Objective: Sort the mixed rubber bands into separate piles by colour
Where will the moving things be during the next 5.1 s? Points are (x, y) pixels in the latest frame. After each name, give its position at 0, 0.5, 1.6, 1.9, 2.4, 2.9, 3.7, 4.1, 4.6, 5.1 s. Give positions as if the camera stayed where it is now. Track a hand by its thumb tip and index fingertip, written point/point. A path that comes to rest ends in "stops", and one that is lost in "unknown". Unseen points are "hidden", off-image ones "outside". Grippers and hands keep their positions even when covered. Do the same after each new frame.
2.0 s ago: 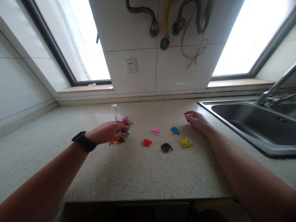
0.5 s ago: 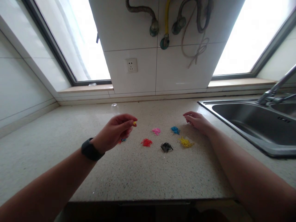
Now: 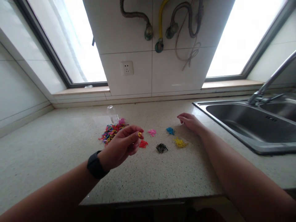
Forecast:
yellow rubber band: (140, 135) (177, 141) hidden hidden hidden hidden hidden hidden hidden hidden
left hand: (141, 134)/(142, 134) (177, 142)/(176, 141) (140, 129)/(142, 128) (105, 120)/(107, 121) (106, 122)/(108, 122) (103, 120)/(107, 123) stops
right hand: (178, 117)/(178, 118) (179, 117)/(178, 120) (178, 118)/(177, 121) (178, 118)/(178, 121) (178, 118)/(177, 121) (178, 119)/(177, 120) (177, 119)/(176, 120) (146, 129)/(145, 128) (122, 136)/(124, 134) (123, 134)/(125, 133)

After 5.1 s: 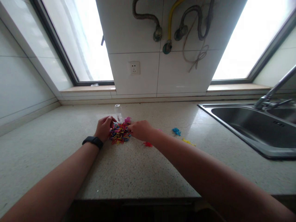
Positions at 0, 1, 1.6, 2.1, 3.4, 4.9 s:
blue rubber band: hidden (174, 118) (174, 120) (172, 121) (179, 130) hidden
left hand: (112, 118)/(116, 122) (113, 118)/(115, 123) (114, 118)/(116, 123) (113, 119)/(116, 123) (115, 119)/(117, 123) (125, 129)/(127, 129)
right hand: (131, 132)/(132, 132) (176, 120)/(175, 120) (178, 120)/(176, 119) (176, 122)/(173, 121) (181, 129)/(180, 130) (178, 120)/(178, 124)

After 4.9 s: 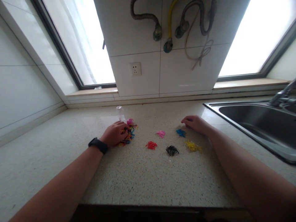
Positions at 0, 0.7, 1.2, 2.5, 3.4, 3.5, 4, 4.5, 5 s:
left hand: (127, 132)/(129, 131) (127, 129)/(128, 128) (131, 120)/(131, 121) (168, 168)/(175, 152) (169, 182)/(172, 178) stops
right hand: (182, 121)/(182, 124) (182, 121)/(182, 125) (182, 121)/(182, 124) (181, 122)/(181, 124) (178, 120)/(177, 121) (171, 120)/(169, 121) (132, 137)/(131, 136) (135, 136)/(133, 136) (173, 123)/(168, 124)

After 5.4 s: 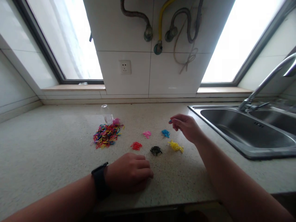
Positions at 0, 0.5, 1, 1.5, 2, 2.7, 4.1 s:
blue rubber band: (170, 122) (171, 121) (171, 123) (169, 125) (168, 131) hidden hidden
left hand: (149, 180)/(152, 179) (149, 180)/(151, 180) (149, 179)/(152, 179) (149, 179)/(152, 180) (149, 179)/(152, 180) (149, 178)/(152, 180) (111, 132)/(111, 132)
right hand: (172, 120)/(171, 119) (172, 120)/(169, 122) (172, 121)/(172, 125) (171, 122)/(172, 126) (168, 130)/(170, 132) (167, 131)/(168, 132) (171, 119)/(170, 124)

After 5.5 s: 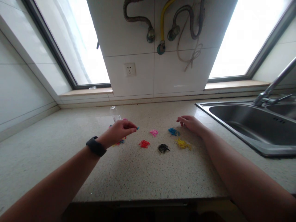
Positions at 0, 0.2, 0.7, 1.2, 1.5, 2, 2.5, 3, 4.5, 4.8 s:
blue rubber band: (137, 129) (150, 135) (158, 139) (167, 144) (176, 133) hidden hidden hidden hidden hidden
left hand: (137, 131)/(137, 130) (149, 137)/(150, 137) (155, 140)/(156, 141) (162, 143)/(163, 145) (175, 135)/(174, 135) (176, 132)/(175, 133) (158, 130)/(160, 130) (108, 121)/(109, 120) stops
right hand: (178, 118)/(177, 122) (178, 118)/(177, 122) (177, 118)/(176, 123) (177, 118)/(176, 123) (177, 119)/(176, 123) (176, 119)/(175, 123) (176, 120)/(175, 124) (176, 120)/(175, 124) (130, 131)/(130, 132) (131, 131)/(131, 132)

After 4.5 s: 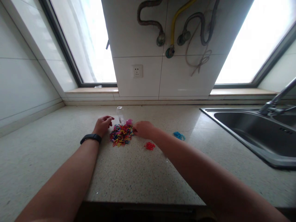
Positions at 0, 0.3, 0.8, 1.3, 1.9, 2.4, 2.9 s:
yellow rubber band: hidden hidden (172, 123) (191, 122) (190, 125) (190, 127) hidden
right hand: (135, 132)/(135, 133) (137, 132)/(136, 133) (174, 126)/(172, 126) (191, 125)/(190, 126) (191, 128)/(190, 128) (192, 130)/(191, 129) (193, 143)/(192, 143)

